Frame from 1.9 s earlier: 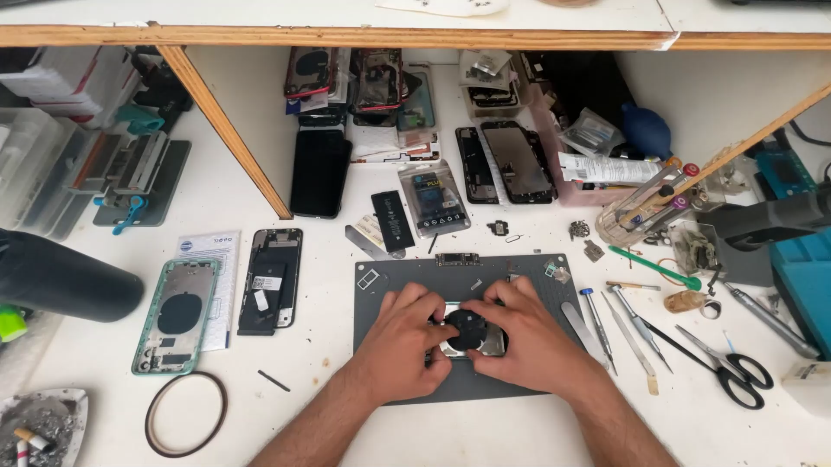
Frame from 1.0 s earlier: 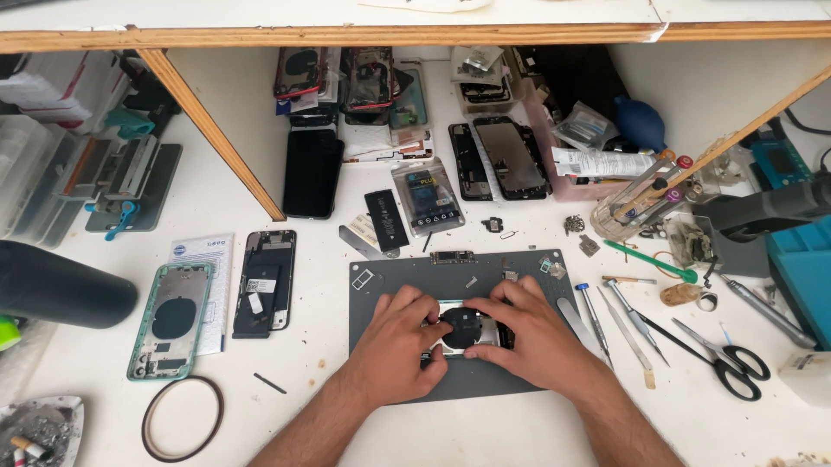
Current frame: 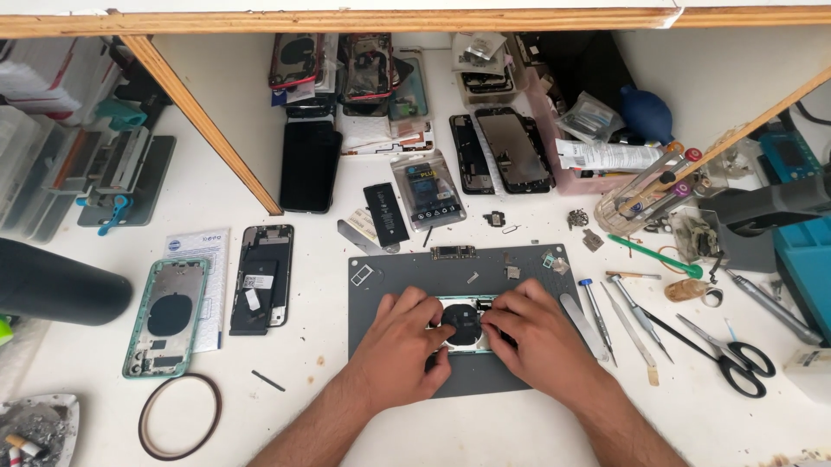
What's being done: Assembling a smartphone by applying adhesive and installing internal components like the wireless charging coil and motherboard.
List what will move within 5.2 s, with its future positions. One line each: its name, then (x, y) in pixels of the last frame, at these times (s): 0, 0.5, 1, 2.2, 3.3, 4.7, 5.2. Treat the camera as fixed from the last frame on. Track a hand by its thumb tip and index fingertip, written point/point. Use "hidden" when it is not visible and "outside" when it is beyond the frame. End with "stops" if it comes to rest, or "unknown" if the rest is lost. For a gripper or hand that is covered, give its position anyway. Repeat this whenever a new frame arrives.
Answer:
left hand: (445, 351)/(450, 334) (444, 354)/(448, 337) (444, 353)/(449, 335) (449, 355)/(445, 337) (449, 350)/(437, 349) (426, 351)/(445, 321) (439, 362)/(446, 318)
right hand: (484, 327)/(481, 322) (489, 327)/(482, 319) (493, 331)/(481, 323) (497, 345)/(484, 324) (485, 366)/(481, 336) (473, 369)/(469, 320) (470, 371)/(468, 321)

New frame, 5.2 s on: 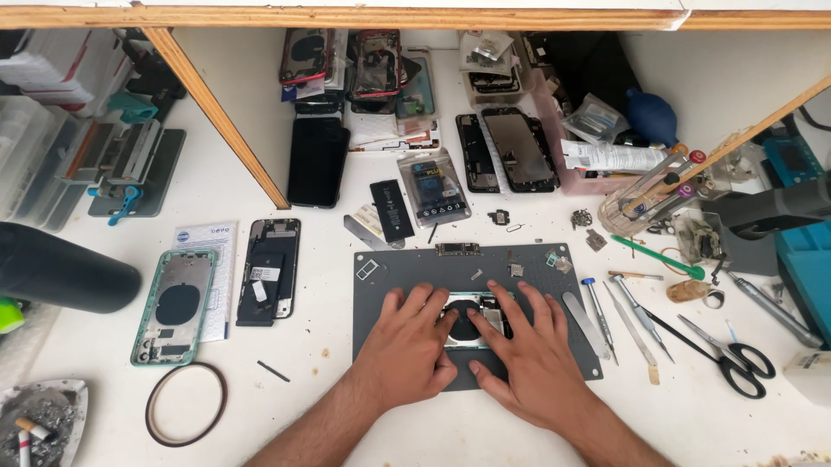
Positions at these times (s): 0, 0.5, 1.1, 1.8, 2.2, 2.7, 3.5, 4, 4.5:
left hand: (443, 355)/(451, 312) (441, 347)/(439, 318) (438, 345)/(440, 331) (456, 363)/(455, 334) (453, 359)/(448, 342) (452, 358)/(446, 345) (448, 356)/(438, 349) (447, 352)/(440, 347) (441, 333)/(435, 332)
right hand: (474, 365)/(472, 316) (470, 369)/(469, 312) (477, 369)/(473, 323) (484, 363)/(486, 327) (483, 359)/(488, 322) (493, 353)/(493, 322) (484, 364)/(485, 334) (483, 361)/(485, 322) (494, 345)/(493, 319)

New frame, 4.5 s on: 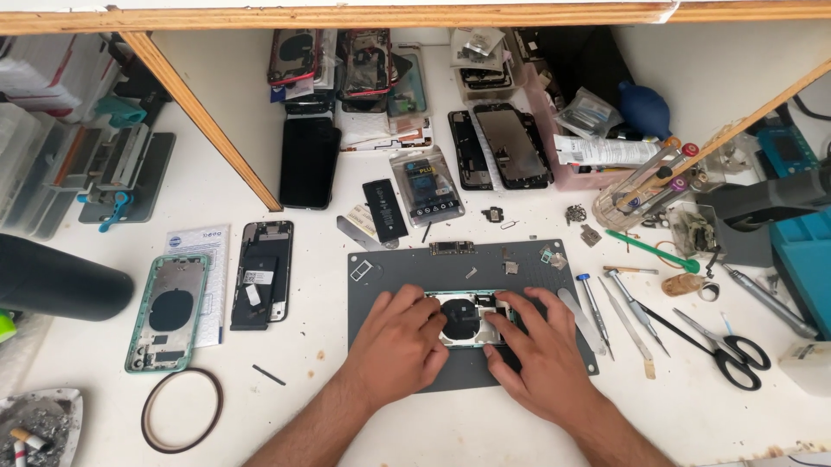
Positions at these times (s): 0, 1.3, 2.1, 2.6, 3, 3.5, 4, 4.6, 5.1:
round wireless charging coil: (460, 319) (459, 318) (471, 346) (465, 331) (434, 291) (455, 328) (460, 322) (471, 302) (425, 302)
B-7000 glue tube: (606, 152) (606, 152) (606, 152) (606, 152) (606, 152) (578, 150) (594, 118) (713, 170) (620, 242)
left hand: (436, 333)/(431, 333) (431, 322)/(434, 312) (444, 323)/(457, 348) (446, 323)/(456, 337) (413, 292)/(423, 286) (436, 317)/(448, 309) (445, 309)/(452, 318) (446, 296)/(451, 285) (404, 293)/(416, 287)
right hand: (489, 344)/(488, 318) (485, 322)/(488, 317) (480, 389)/(487, 393) (460, 382)/(477, 380) (579, 320)/(595, 295) (615, 169)/(597, 172) (605, 154)/(600, 153) (726, 191)/(724, 161) (609, 254)/(605, 251)

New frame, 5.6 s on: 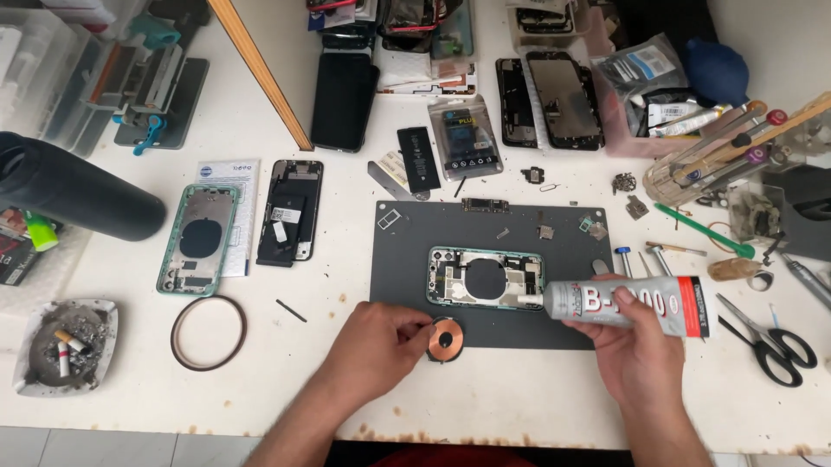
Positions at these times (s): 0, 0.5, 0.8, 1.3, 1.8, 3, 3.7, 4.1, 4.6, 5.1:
B-7000 glue tube: (621, 305) (586, 374) (581, 431) (577, 427) hidden (532, 314) (529, 321) (528, 326) stops
small white glue cap: (530, 300) (492, 384) (480, 438) (472, 430) (402, 410) (431, 364) stops
left hand: (431, 329)/(426, 349) (504, 410)/(486, 377) (489, 430)/(461, 439) (473, 422)/(471, 434) (410, 383)/(394, 401) (433, 370)/(426, 359) stops
right hand: (619, 294)/(605, 280) (596, 363)/(578, 346) (585, 435)/(555, 406) (578, 420)/(548, 403) (715, 442)/(692, 421) (516, 307)/(505, 298) (513, 311)/(503, 302) (511, 314)/(501, 303) (510, 315)/(506, 301) (511, 320)/(509, 302)

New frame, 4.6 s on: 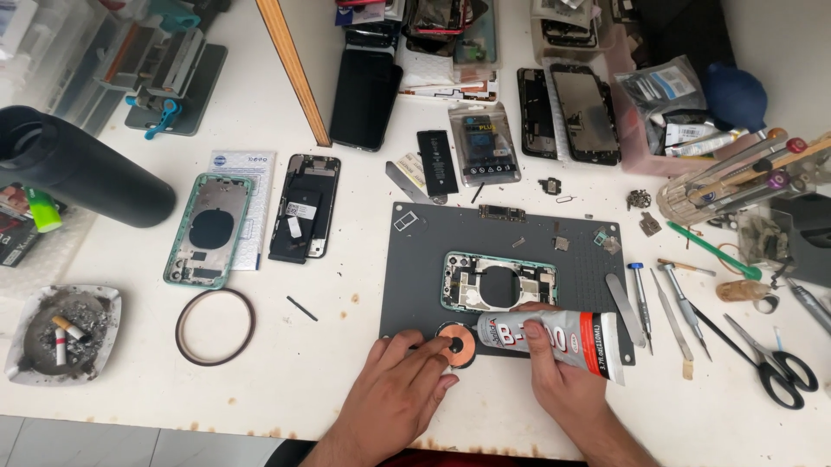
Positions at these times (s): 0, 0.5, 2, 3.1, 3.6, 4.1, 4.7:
B-7000 glue tube: (547, 337) (545, 341) (546, 345) (550, 346) (552, 351) (553, 354) (553, 363)
right hand: (528, 326)/(523, 312) (527, 331)/(525, 312) (530, 332)/(523, 319) (581, 319)/(542, 314) (539, 339)/(532, 326) (538, 343)/(529, 330) (535, 352)/(528, 339)

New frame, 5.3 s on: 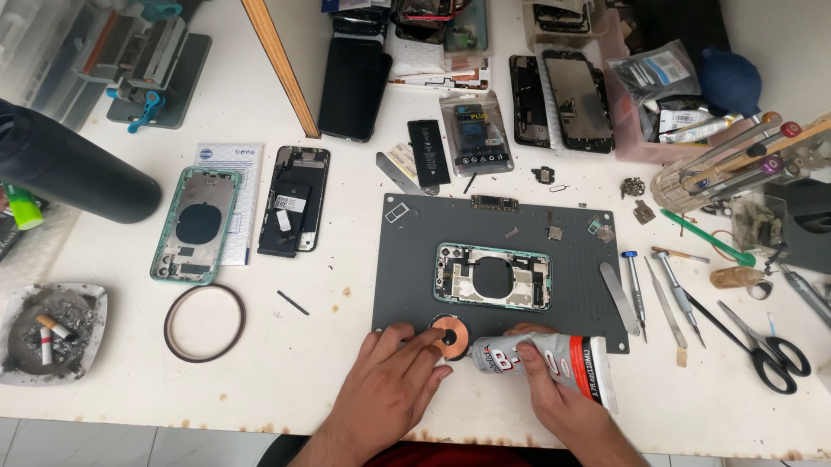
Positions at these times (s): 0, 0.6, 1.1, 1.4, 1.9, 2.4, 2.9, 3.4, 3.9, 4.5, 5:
B-7000 glue tube: (540, 359) (535, 361) (543, 354) (544, 353) (551, 343) (583, 319) (617, 339) (622, 340) (620, 339) (623, 340) (645, 352)
small white glue cap: (440, 363) (440, 362) (440, 362) (440, 362) (439, 365) (436, 361) (509, 359) (518, 353) (518, 355) (518, 355) (540, 361)
left hand: (448, 370)/(437, 350) (449, 369)/(438, 350) (449, 369)/(439, 349) (447, 370)/(437, 351) (446, 372)/(437, 355) (439, 369)/(441, 350) (517, 370)/(520, 348) (529, 363)/(531, 344) (528, 364)/(532, 344) (528, 364)/(531, 344) (527, 377)/(533, 370)
right hand: (586, 323)/(545, 311) (525, 348)/(514, 325) (581, 323)/(541, 311) (553, 336)/(527, 317) (532, 335)/(526, 322) (560, 313)/(567, 300) (605, 333)/(601, 324) (611, 333)/(610, 323) (608, 333)/(604, 324) (611, 334)/(608, 321) (617, 360)/(612, 329)

